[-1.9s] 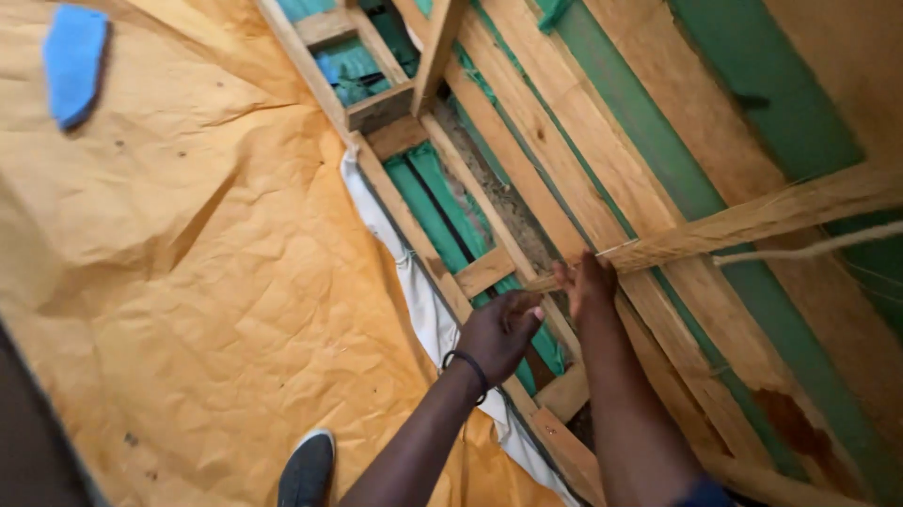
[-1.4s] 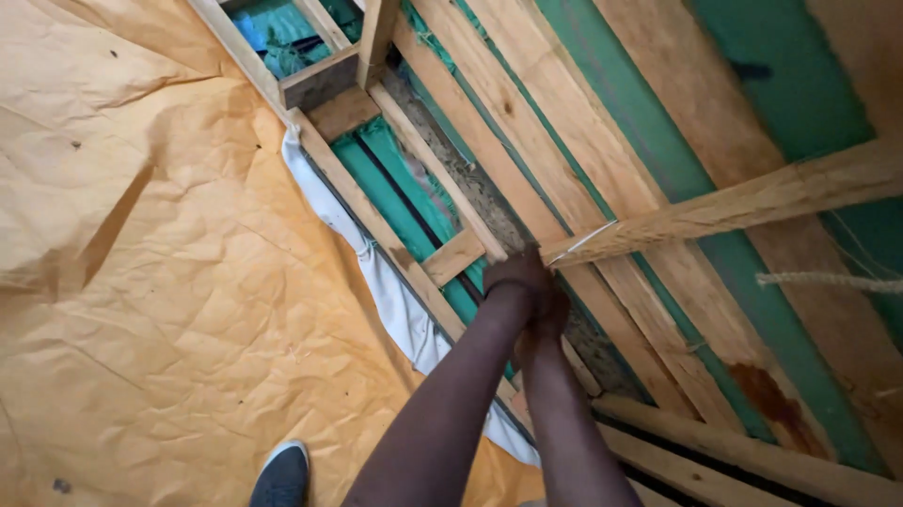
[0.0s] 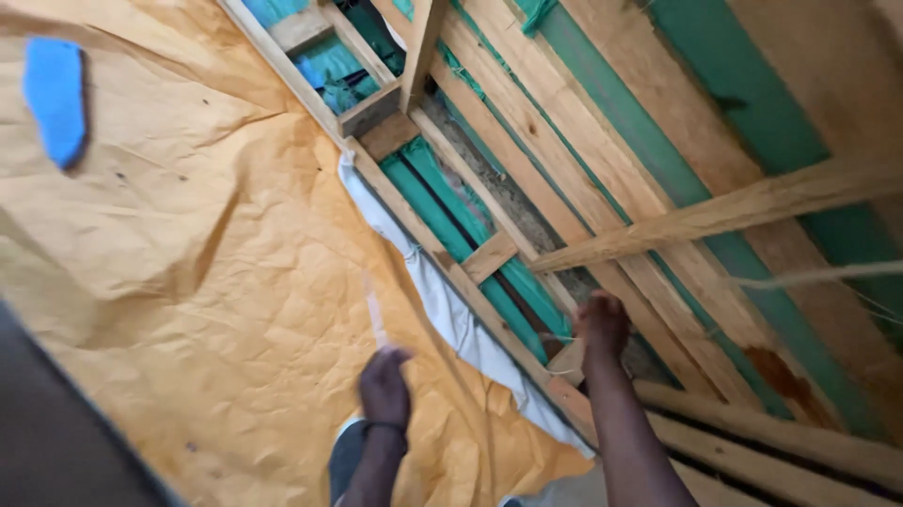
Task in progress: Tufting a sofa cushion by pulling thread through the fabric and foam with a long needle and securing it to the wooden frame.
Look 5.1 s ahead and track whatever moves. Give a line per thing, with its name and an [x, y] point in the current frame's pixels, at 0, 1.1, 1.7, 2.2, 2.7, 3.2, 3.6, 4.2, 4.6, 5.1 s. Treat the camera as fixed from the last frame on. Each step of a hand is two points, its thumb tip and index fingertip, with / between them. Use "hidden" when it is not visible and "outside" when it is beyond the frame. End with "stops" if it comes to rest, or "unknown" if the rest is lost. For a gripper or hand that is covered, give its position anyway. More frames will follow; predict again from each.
long metal upholstery needle: [377, 324] hidden hidden hidden outside outside outside outside outside [720, 29]

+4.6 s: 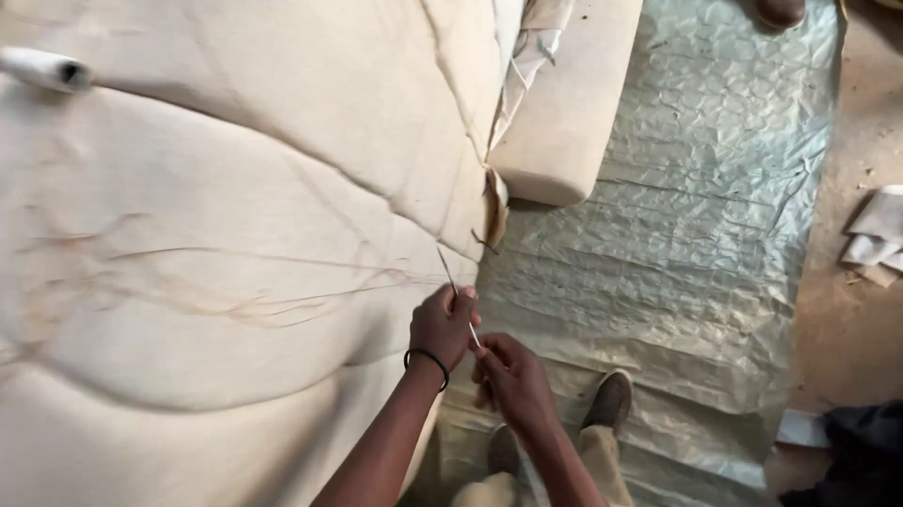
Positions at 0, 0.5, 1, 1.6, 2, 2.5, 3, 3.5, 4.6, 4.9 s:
long metal upholstery needle: [473, 335] [558, 299] [545, 322] [539, 282] [519, 276] [506, 275] [527, 293] [521, 284] [509, 267] [515, 282]
left hand: [470, 290]/[475, 311] [459, 277]/[449, 258] [431, 297]/[421, 260] [431, 291]/[426, 273] [427, 303]/[426, 273] [421, 314]/[427, 265] [423, 290]/[422, 248] [419, 304]/[423, 253] [431, 314]/[434, 258] [427, 295]/[424, 253]
right hand: [479, 348]/[467, 353] [533, 284]/[530, 280] [502, 284]/[493, 271] [496, 260]/[497, 265] [487, 261]/[479, 260] [481, 254]/[468, 249] [483, 262]/[475, 260] [474, 257]/[466, 258] [458, 251]/[443, 247] [471, 257]/[461, 253]

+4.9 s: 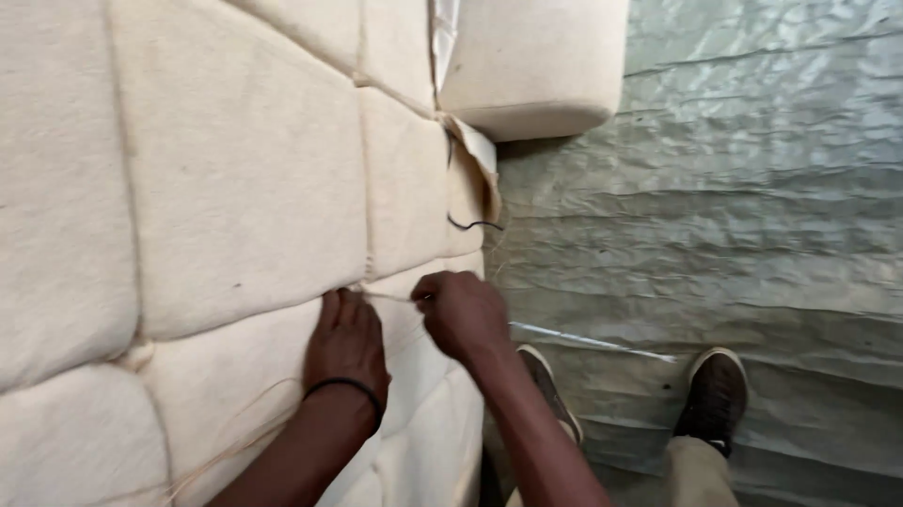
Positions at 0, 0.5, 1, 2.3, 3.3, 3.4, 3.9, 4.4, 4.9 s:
long metal upholstery needle: [515, 325] [543, 350] [512, 328] [525, 330] [475, 301] [461, 299] [464, 292] [395, 283] [363, 300]
left hand: [387, 370]/[366, 303] [373, 384]/[360, 311] [379, 402]/[366, 323] [388, 384]/[372, 303] [414, 412]/[385, 331] [429, 430]/[390, 347] [440, 420]/[403, 365] [455, 460]/[446, 416] outside
right hand: [431, 304]/[416, 297] [451, 323]/[441, 320] [422, 303]/[414, 312] [445, 307]/[443, 321] [423, 298]/[413, 301] [373, 292]/[380, 291] [418, 285]/[417, 296] [418, 286]/[413, 283] [284, 411]/[270, 389]

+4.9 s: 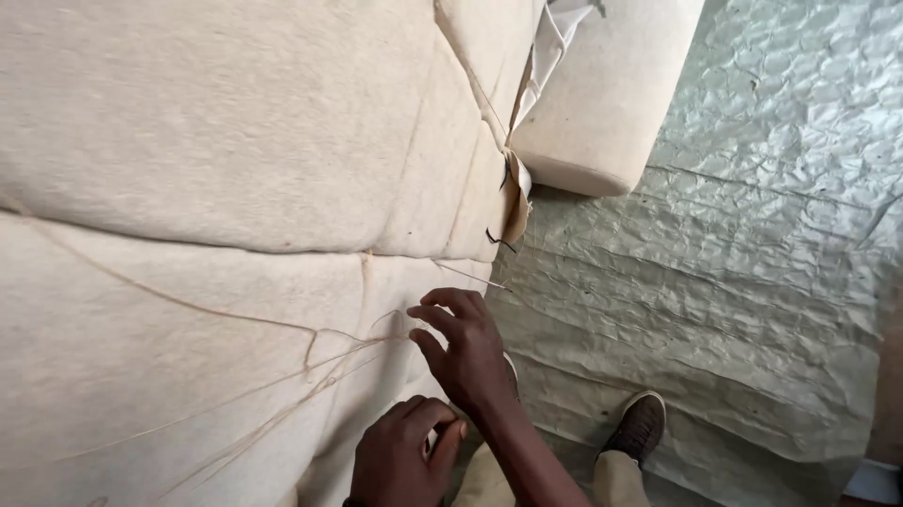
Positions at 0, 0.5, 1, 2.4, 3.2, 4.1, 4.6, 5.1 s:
long tan thread: [332, 362] [352, 348] [377, 336] hidden [563, 456] outside outside outside
left hand: [456, 425]/[454, 430] [460, 445]/[458, 444] [445, 438]/[442, 422] unknown

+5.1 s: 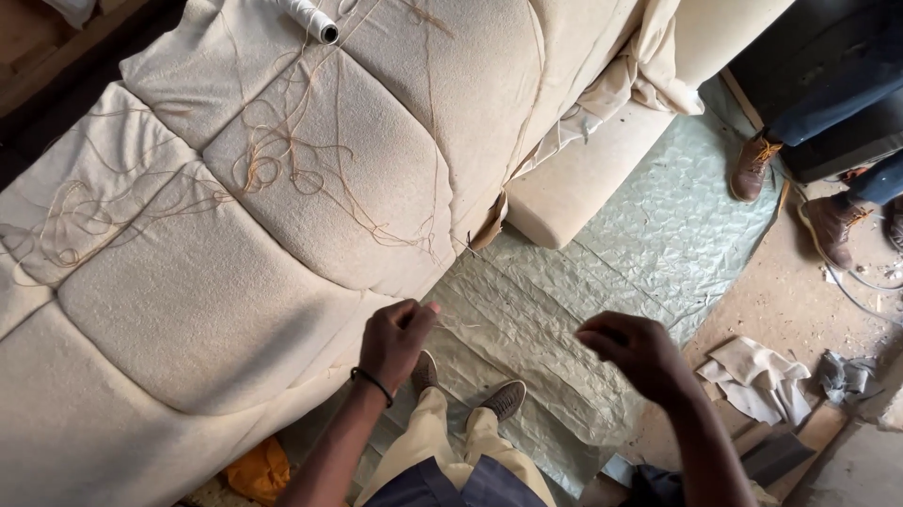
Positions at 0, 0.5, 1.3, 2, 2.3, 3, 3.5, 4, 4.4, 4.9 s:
long tan thread: [494, 327] [511, 314] [523, 304] [486, 258] [499, 258] [541, 243] [560, 240] [554, 239] [550, 247] [557, 245]
left hand: [434, 310]/[422, 338] [502, 308]/[504, 309] [475, 289]/[467, 313] [418, 195]/[439, 250] [426, 176]/[453, 247] [505, 245]/[491, 255] [478, 240]/[468, 272] [540, 235]/[549, 226] [556, 238]/[552, 258] [556, 236]/[554, 248]
right hand: [576, 338]/[574, 334] [511, 333]/[512, 330] [595, 312]/[593, 305] [546, 344]/[549, 341] [509, 300]/[515, 298] [599, 247]/[594, 247] [642, 225]/[637, 228] [566, 245]/[563, 238] [551, 250]/[555, 244] [564, 248]/[565, 248]

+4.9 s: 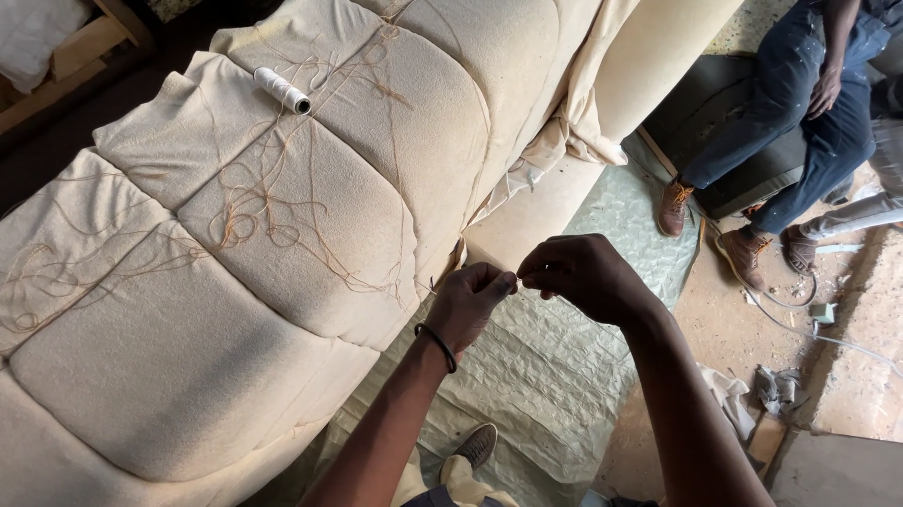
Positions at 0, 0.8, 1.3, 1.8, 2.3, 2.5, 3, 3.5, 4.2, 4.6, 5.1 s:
long tan thread: [516, 283] [505, 268] [533, 267] [561, 275] [530, 230] [515, 265] [450, 304] [444, 301] [447, 309] [444, 308] [434, 309]
left hand: [515, 275]/[514, 287] [508, 265]/[507, 279] [538, 285]/[540, 246] [564, 270]/[564, 261] [531, 228]/[527, 227] [515, 265]/[510, 267] [448, 295]/[450, 299] [437, 300]/[446, 307] [445, 312]/[445, 312] [441, 311]/[441, 310] [435, 307]/[437, 310]
right hand: [522, 285]/[523, 285] [512, 260]/[505, 257] [538, 267]/[532, 275] [558, 272]/[561, 281] [530, 230]/[532, 230] [517, 265]/[518, 261] [457, 307]/[452, 311] [444, 308]/[441, 309] [449, 306]/[446, 308] [449, 304]/[445, 307] [436, 309]/[434, 309]

